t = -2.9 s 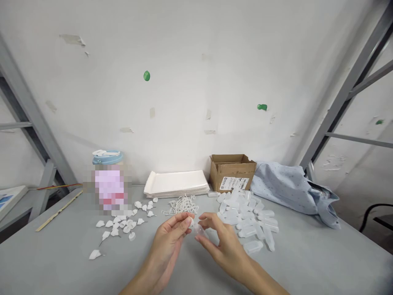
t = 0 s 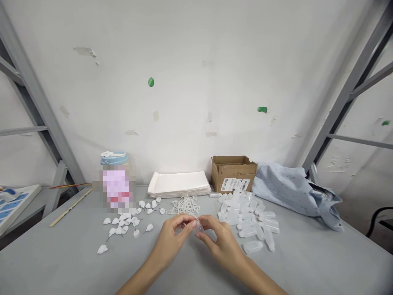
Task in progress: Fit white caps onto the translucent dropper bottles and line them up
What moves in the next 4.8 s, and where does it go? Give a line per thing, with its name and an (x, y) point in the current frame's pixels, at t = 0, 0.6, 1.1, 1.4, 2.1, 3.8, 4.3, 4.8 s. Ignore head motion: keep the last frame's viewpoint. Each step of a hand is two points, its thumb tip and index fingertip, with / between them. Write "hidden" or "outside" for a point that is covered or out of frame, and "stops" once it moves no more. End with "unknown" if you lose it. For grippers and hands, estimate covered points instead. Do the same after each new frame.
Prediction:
translucent dropper bottle: (199, 228) (200, 227) (201, 223) (202, 222) (200, 224) (196, 238) (194, 245) (193, 244)
bunch of white cone caps: (127, 220) (127, 220) (127, 220) (127, 220) (125, 219) (140, 209) stops
left hand: (196, 222)/(200, 225) (197, 222)/(200, 227) (168, 239)/(167, 244) (152, 223)/(149, 226) (118, 240)/(114, 213) (119, 207)/(116, 207) (190, 259)/(194, 230) (190, 255)/(193, 232)
right hand: (199, 233)/(195, 223) (199, 232)/(197, 226) (200, 228)/(201, 225) (201, 225)/(202, 223) (200, 229)/(200, 226) (194, 236)/(195, 233) (190, 238)/(195, 235) (189, 238)/(193, 236)

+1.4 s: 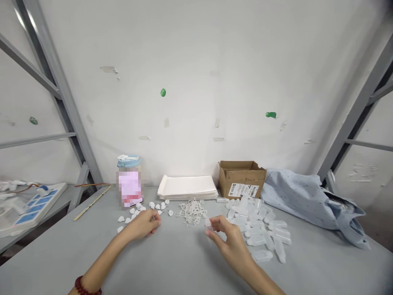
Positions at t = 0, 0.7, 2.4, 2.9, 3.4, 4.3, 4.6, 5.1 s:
translucent dropper bottle: (209, 225) (207, 228) (203, 241) (201, 248) (200, 247) (170, 255) (128, 244) (121, 239)
white cap with thin strap: (207, 220) (206, 224) (201, 230) (201, 232) (200, 232) (171, 239) (131, 232) (128, 230)
bunch of white cone caps: (138, 212) (138, 217) (151, 209) stops
left hand: (162, 224)/(159, 226) (131, 237)/(127, 212) (132, 207)/(129, 206) (197, 261)/(201, 233) (197, 258)/(200, 235) (162, 266)/(171, 239) (121, 253)/(132, 232) (108, 252)/(130, 229)
right hand: (207, 229)/(209, 226) (207, 232)/(207, 229) (201, 239)/(202, 236) (197, 240)/(202, 238) (196, 240)/(200, 239) (185, 264)/(186, 249) (191, 247)/(193, 237) (194, 240)/(196, 236)

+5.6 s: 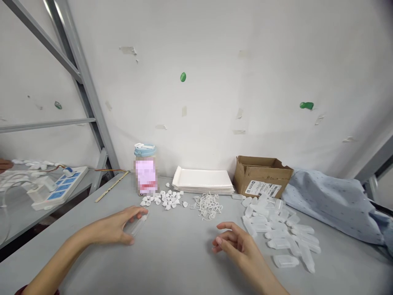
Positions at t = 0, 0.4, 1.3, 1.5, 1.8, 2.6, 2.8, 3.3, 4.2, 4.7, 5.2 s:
left hand: (129, 238)/(148, 214) (132, 238)/(147, 218) (128, 242)/(147, 217) (129, 241)/(146, 218) (129, 241)/(145, 218) (130, 241)/(145, 214) (130, 242)/(147, 213) (131, 240)/(145, 216) (130, 244)/(144, 221) (129, 244)/(145, 220) (140, 235)/(145, 203)
right hand: (217, 235)/(216, 231) (217, 234)/(217, 231) (219, 231)/(218, 229) (219, 232)/(218, 230) (219, 232)/(218, 231) (220, 232)/(219, 231) (221, 232)/(220, 230) (221, 231)/(220, 230) (220, 232)/(220, 230) (221, 233)/(220, 230) (229, 222)/(228, 219)

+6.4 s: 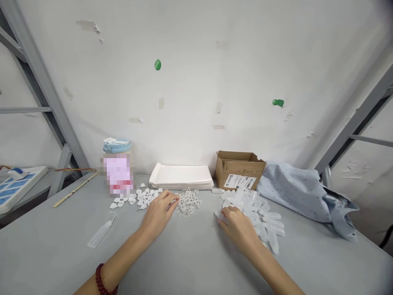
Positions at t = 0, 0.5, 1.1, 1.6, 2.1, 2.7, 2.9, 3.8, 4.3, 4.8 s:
translucent dropper bottle: (220, 216) (207, 220) (201, 221) (198, 225) (199, 225) (200, 231) (199, 232) (110, 236) (106, 237) (106, 238)
white cap with thin strap: (178, 199) (175, 192) (185, 214) (193, 216) (198, 218) (201, 218) (201, 217) (117, 224) (115, 226) (114, 226)
left hand: (177, 201)/(181, 204) (174, 193)/(176, 192) (190, 209)/(191, 211) (198, 214)/(196, 223) (198, 217)/(199, 221) (197, 226)/(204, 217) (196, 244)/(203, 217) (101, 244)/(119, 224) (94, 246)/(115, 228) (92, 248)/(115, 227)
right hand: (226, 221)/(223, 223) (209, 222)/(205, 212) (205, 226)/(201, 210) (201, 233)/(195, 216) (198, 231)/(194, 220) (202, 227)/(195, 216) (203, 228)/(194, 216) (188, 246)/(182, 238) (189, 243)/(185, 239) (190, 242)/(186, 241)

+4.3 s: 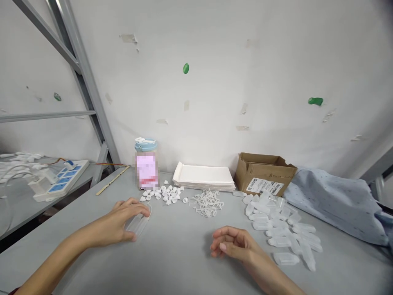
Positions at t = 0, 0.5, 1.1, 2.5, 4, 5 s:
translucent dropper bottle: (133, 224) (133, 224) (132, 225) (134, 224) (144, 225) (142, 226)
translucent dropper bottle: (141, 226) (140, 227) (139, 227) (140, 226) (151, 227) (149, 228)
white cap with thin strap: hidden hidden (140, 214) (141, 214) (150, 216) (149, 216)
white cap with thin strap: (147, 217) (146, 217) (145, 217) (147, 216) (155, 218) (154, 218)
left hand: (132, 232)/(147, 219) (130, 233)/(147, 218) (128, 235)/(146, 213) (128, 236)/(139, 207) (143, 239)/(151, 214) (146, 216)/(150, 201)
right hand: (219, 243)/(214, 238) (220, 241)/(215, 240) (224, 238)/(218, 236) (184, 243)/(184, 231) (145, 245)/(149, 213) (177, 232)/(174, 211)

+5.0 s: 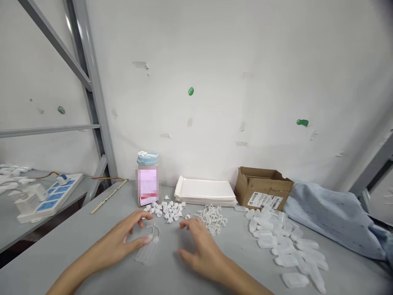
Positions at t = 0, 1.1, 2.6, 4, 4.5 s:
translucent dropper bottle: hidden (262, 223) (238, 241) (244, 241) (244, 241)
white cap with thin strap: hidden hidden (233, 232) (245, 236) (242, 235)
left hand: (149, 236)/(153, 219) (211, 218)/(211, 223) (231, 231)/(234, 234) (241, 241)/(249, 239) (238, 239)/(245, 240)
right hand: (183, 254)/(179, 230) (268, 226)/(256, 219) (238, 248)/(235, 231) (241, 246)/(240, 237) (241, 245)/(241, 236)

